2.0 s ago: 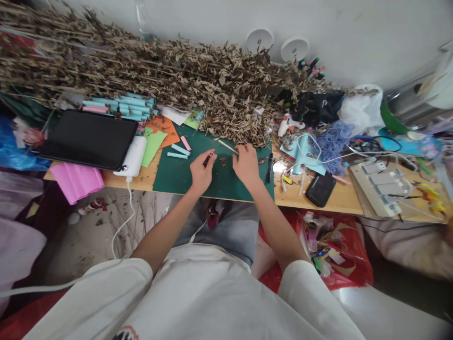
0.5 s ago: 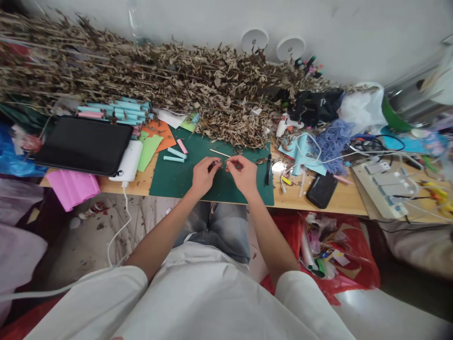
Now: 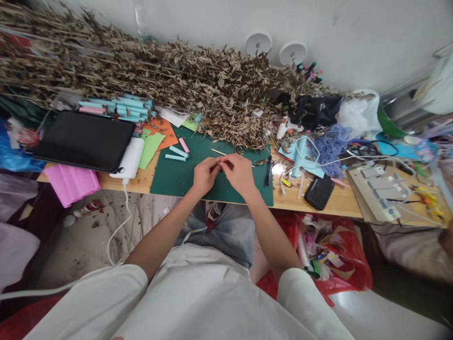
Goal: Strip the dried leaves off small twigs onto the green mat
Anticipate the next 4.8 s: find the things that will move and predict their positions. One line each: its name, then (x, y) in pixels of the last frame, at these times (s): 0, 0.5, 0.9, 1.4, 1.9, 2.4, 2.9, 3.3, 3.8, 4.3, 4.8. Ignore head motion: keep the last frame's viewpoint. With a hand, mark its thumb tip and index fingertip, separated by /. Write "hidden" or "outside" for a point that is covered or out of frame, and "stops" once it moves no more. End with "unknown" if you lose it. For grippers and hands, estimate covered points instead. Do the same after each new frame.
left hand: (221, 165)/(225, 161) (218, 166)/(225, 159) (218, 164)/(225, 161) (217, 165)/(223, 165) (218, 165)/(224, 161) (215, 159)/(216, 157) (221, 163)/(222, 159) (218, 164)/(223, 160) (217, 165)/(223, 160) stops
right hand: (222, 163)/(218, 163) (218, 166)/(224, 158) (220, 163)/(216, 163) (218, 163)/(215, 160) (220, 165)/(216, 165) (228, 169)/(228, 163) (228, 162)/(225, 163) (220, 162)/(217, 163) (219, 164)/(219, 160) (219, 167)/(215, 164) (216, 163)/(213, 159)

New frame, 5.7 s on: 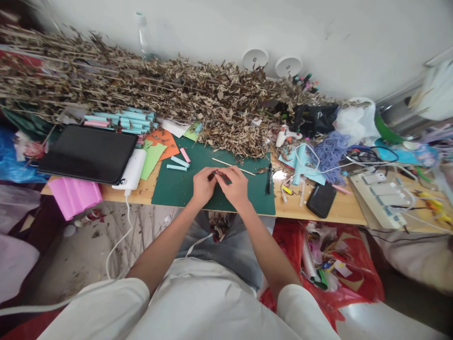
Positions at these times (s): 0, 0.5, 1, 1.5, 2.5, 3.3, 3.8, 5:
thin wooden stick: (234, 166) (234, 166) (234, 166) (230, 165) (252, 158) (249, 160) (244, 165) (245, 158)
right hand: (219, 175)/(216, 172) (218, 175)/(222, 168) (220, 173)/(221, 169) (231, 168)/(227, 165) (245, 159)/(243, 159) (240, 161)/(237, 162) (235, 165)/(232, 165) (228, 164)/(224, 168)

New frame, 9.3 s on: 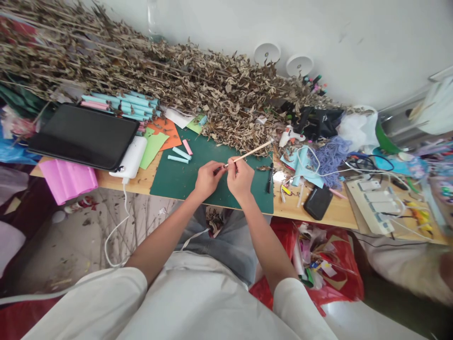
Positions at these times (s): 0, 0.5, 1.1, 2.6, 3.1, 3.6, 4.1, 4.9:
thin wooden stick: (248, 154) (247, 155) (246, 153) (253, 154) (264, 155) (258, 161) (256, 162) (253, 155)

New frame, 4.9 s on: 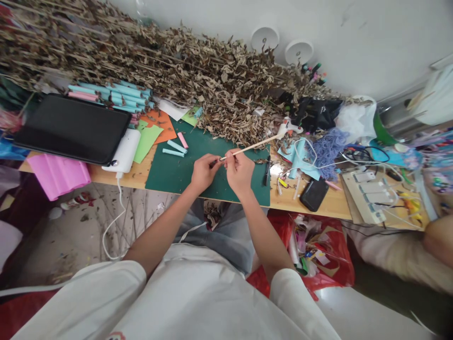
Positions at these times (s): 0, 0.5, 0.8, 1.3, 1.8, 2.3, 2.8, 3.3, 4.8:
thin wooden stick: (249, 147) (249, 144) (248, 145) (247, 146) (250, 151) (242, 148) (247, 147) (237, 139) (243, 147)

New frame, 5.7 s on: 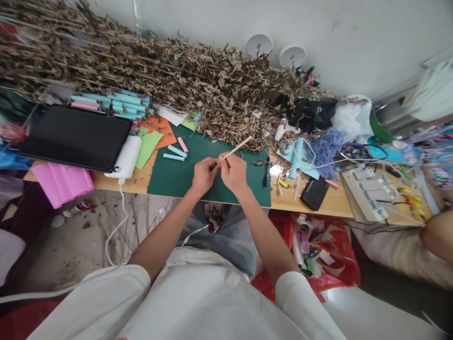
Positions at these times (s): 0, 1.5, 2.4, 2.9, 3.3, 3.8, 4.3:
thin wooden stick: (236, 148) (235, 143) (259, 151) (234, 147) (230, 156) stops
pink paper tube: (217, 162) (218, 164) (214, 163) (203, 157) (207, 160) (211, 163) (206, 161)
left hand: (222, 163)/(223, 165) (221, 164)/(223, 164) (218, 162)/(218, 164) (200, 150)/(205, 155) (206, 152)/(207, 158) (212, 157)/(208, 162) (211, 161)/(211, 154)
right hand: (221, 157)/(218, 161) (221, 156)/(220, 162) (236, 155)/(231, 159) (233, 165)/(236, 171) (231, 167)/(232, 165) (223, 163)/(219, 163) (220, 166)/(219, 163)

